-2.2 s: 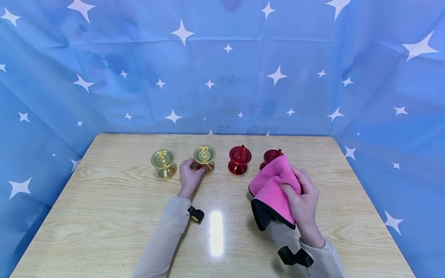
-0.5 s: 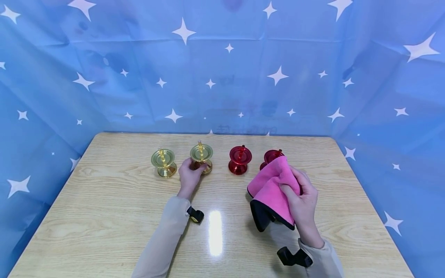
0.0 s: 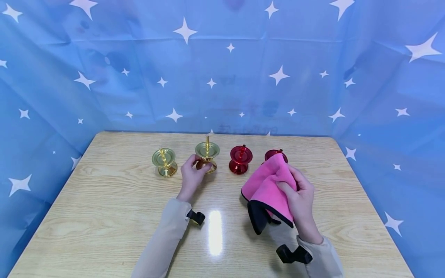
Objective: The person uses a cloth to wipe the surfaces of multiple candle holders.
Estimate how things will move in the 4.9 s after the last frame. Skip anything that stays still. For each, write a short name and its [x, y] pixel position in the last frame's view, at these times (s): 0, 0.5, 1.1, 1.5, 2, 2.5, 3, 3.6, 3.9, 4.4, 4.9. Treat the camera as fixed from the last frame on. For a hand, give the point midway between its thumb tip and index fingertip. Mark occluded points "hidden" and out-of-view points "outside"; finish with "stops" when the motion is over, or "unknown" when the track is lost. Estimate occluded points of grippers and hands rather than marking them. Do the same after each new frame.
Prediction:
pink cloth with black trim: [268, 192] [263, 187] [254, 175] [254, 175] [254, 174] [257, 176] [256, 175] [256, 176] [263, 168] [262, 184] [260, 193]
gold candle holder: [207, 155] [217, 160] [226, 163] [232, 166] [235, 167] stops
left hand: [213, 162] [221, 168] [229, 170] [234, 173] [239, 173] [242, 176] [238, 173] [242, 174] stops
right hand: [286, 173] [279, 166] [268, 150] [266, 150] [259, 156] [263, 156] [268, 153] [267, 154] [279, 148] [265, 159] [262, 172]

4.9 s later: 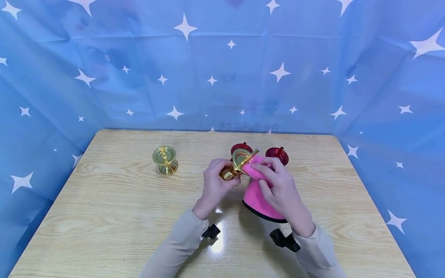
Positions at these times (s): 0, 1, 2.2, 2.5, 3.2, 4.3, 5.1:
pink cloth with black trim: [261, 192] [266, 176] [263, 182] [260, 190] [250, 197] [257, 195] [254, 197]
gold candle holder: [237, 166] [242, 171] [241, 167] [237, 165] [247, 163] [262, 162] [253, 156]
left hand: [242, 172] [248, 176] [246, 175] [242, 172] [250, 171] [253, 171] [246, 168]
right hand: [262, 170] [272, 167] [275, 162] [270, 170] [263, 170] [275, 167] [265, 173]

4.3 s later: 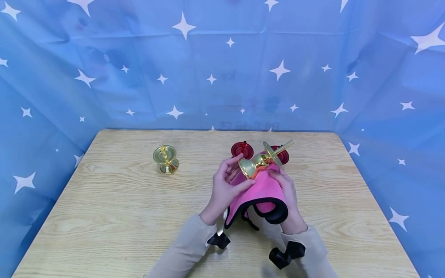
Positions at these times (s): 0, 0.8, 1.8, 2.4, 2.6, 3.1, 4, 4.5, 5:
pink cloth with black trim: [257, 194] [254, 196] [253, 189] [253, 188] [253, 191] [250, 189] [250, 191] [255, 195] [249, 186]
gold candle holder: [261, 161] [253, 154] [243, 151] [246, 151] [244, 149] [245, 149] [249, 152] [244, 148] [246, 150]
left hand: [253, 169] [246, 166] [237, 163] stops
right hand: [275, 166] [265, 171] [261, 171] [259, 165] [259, 168] [257, 168] [256, 166] [263, 168] [253, 170]

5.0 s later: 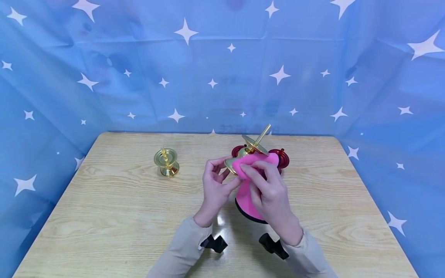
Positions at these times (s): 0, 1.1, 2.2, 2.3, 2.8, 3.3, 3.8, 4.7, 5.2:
pink cloth with black trim: [250, 188] [245, 194] [246, 195] [245, 195] [251, 187] [257, 185] [260, 185] stops
gold candle holder: [247, 153] [244, 152] [240, 158] [238, 158] [228, 153] [217, 146] [208, 148] [207, 151] [207, 153]
left hand: [240, 167] [242, 163] [245, 166] [245, 165] [236, 157] [224, 151] [215, 153] [214, 157] [214, 159]
right hand: [254, 172] [261, 171] [262, 170] [262, 170] [268, 167] [276, 165] [280, 166] stops

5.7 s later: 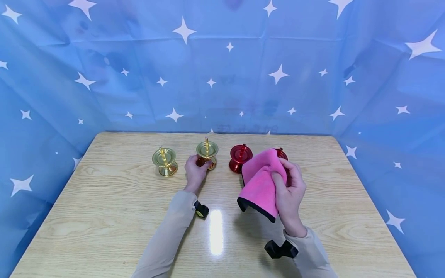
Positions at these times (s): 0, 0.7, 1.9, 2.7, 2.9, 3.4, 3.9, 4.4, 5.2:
left hand: [213, 160] [213, 162] [176, 173] [172, 168] [172, 168] [172, 168] [172, 169] [171, 167] [171, 164]

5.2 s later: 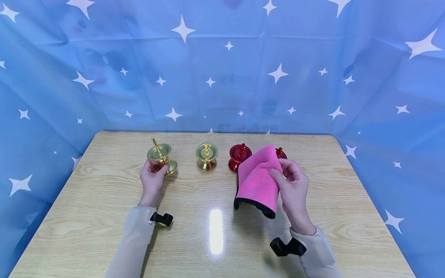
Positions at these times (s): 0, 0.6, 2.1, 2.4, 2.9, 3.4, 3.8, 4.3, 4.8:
pink cloth with black trim: [258, 181] [258, 181] [253, 175] [251, 172] [256, 170] [256, 174] [252, 174] [256, 177] [260, 176]
gold candle holder: [161, 158] [169, 152] [210, 157] [217, 160] [228, 164] [230, 165] [230, 166] [233, 171] [237, 174]
left hand: [170, 163] [177, 159] [214, 166] [220, 170] [230, 173] [231, 175] [232, 174] [235, 179] [237, 183]
right hand: [278, 165] [279, 165] [273, 153] [268, 148] [261, 143] [259, 155] [258, 157] [254, 159] [266, 155]

